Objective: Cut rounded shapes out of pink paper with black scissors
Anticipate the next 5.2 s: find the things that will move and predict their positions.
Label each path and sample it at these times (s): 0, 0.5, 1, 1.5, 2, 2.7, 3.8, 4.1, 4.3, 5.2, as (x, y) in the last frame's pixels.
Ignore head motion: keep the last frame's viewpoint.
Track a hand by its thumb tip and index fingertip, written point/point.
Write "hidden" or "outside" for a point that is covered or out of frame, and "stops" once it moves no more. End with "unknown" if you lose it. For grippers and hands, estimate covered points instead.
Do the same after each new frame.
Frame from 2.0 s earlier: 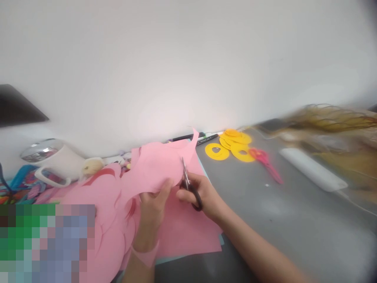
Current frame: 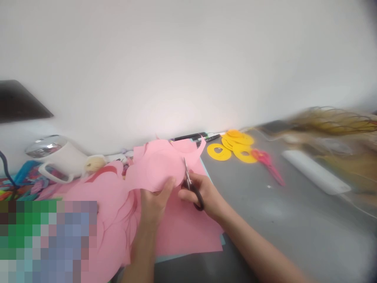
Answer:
left hand: (174, 176)/(153, 159) (172, 175)/(165, 170) (173, 174)/(166, 171) (175, 176)/(165, 169) (176, 177)/(163, 167) (176, 178)/(167, 171) (174, 178)/(167, 171) (172, 177)/(168, 173) (170, 175)/(163, 170) (174, 178)/(156, 162)
right hand: (176, 196)/(187, 192) (177, 195)/(182, 191) (173, 199)/(181, 193) (174, 200)/(188, 193) (174, 198)/(188, 193) (174, 199)/(189, 194) (176, 197)/(182, 192) (176, 197)/(181, 192) (173, 199)/(181, 193) (172, 204)/(186, 194)

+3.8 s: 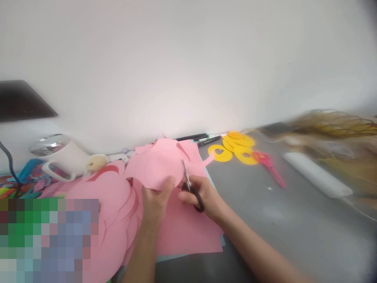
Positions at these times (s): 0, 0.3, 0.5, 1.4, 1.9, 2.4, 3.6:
left hand: (175, 178)/(169, 172) (173, 177)/(169, 173) (172, 175)/(165, 170) (175, 178)/(157, 162) (174, 178)/(157, 163) (175, 178)/(158, 162) (172, 176)/(155, 160)
right hand: (177, 197)/(183, 192) (177, 197)/(182, 192) (174, 198)/(181, 193) (174, 204)/(187, 194) (174, 205)/(188, 195) (174, 203)/(192, 198) (176, 203)/(192, 199)

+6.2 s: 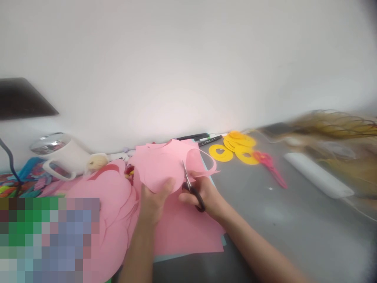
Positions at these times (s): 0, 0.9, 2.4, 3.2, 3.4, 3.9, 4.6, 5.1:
left hand: (175, 181)/(162, 164) (176, 179)/(161, 162) (177, 181)/(165, 164) (180, 179)/(173, 167) (179, 179)/(171, 166) (180, 179)/(172, 168) (178, 180)/(168, 165) (176, 180)/(164, 164)

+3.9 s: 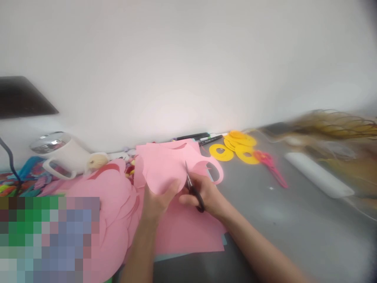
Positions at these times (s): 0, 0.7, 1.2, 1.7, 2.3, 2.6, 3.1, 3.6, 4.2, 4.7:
left hand: (180, 178)/(173, 167) (179, 180)/(169, 164) (176, 179)/(165, 163) (173, 177)/(163, 165) (177, 179)/(166, 169) (178, 181)/(167, 168) (178, 180)/(167, 166) (178, 180)/(167, 166) (174, 177)/(166, 167) (172, 176)/(165, 172)

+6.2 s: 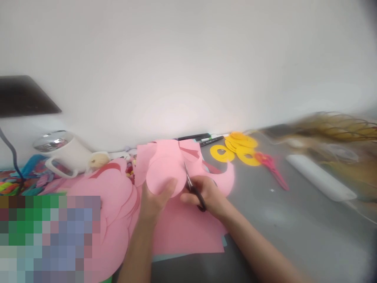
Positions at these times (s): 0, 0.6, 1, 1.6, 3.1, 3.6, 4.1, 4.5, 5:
left hand: (178, 181)/(167, 167) (178, 179)/(166, 168) (178, 179)/(168, 168) (175, 178)/(166, 168) (178, 182)/(167, 173) (178, 182)/(165, 171) (175, 180)/(168, 181) (175, 178)/(164, 172) (168, 171)/(165, 171)
right hand: (176, 202)/(195, 195) (176, 203)/(196, 197) (177, 202)/(198, 196) (179, 201)/(196, 198) (178, 200)/(189, 195) (178, 200)/(191, 194) (177, 200)/(193, 196) (178, 200)/(193, 196) (176, 198)/(184, 195)

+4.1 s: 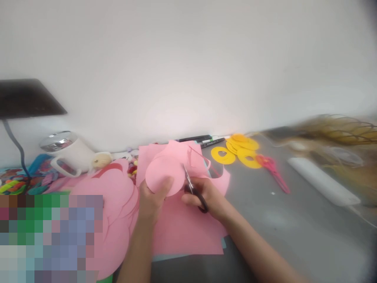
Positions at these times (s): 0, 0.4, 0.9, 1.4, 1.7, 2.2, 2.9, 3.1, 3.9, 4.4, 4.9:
left hand: (176, 181)/(169, 182) (176, 179)/(165, 173) (169, 172)/(166, 172) (181, 176)/(174, 172) (182, 178)/(174, 169) (182, 179)/(175, 172) (179, 178)/(172, 168) (177, 177)/(169, 166) (180, 179)/(169, 166) (178, 179)/(170, 167) (176, 177)/(168, 169)
right hand: (177, 200)/(193, 197) (178, 201)/(194, 197) (177, 199)/(185, 196) (176, 200)/(185, 197) (176, 201)/(192, 198) (176, 202)/(187, 194) (176, 202)/(184, 196) (176, 202)/(184, 196) (176, 203)/(194, 198) (177, 201)/(192, 198) (176, 200)/(186, 198)

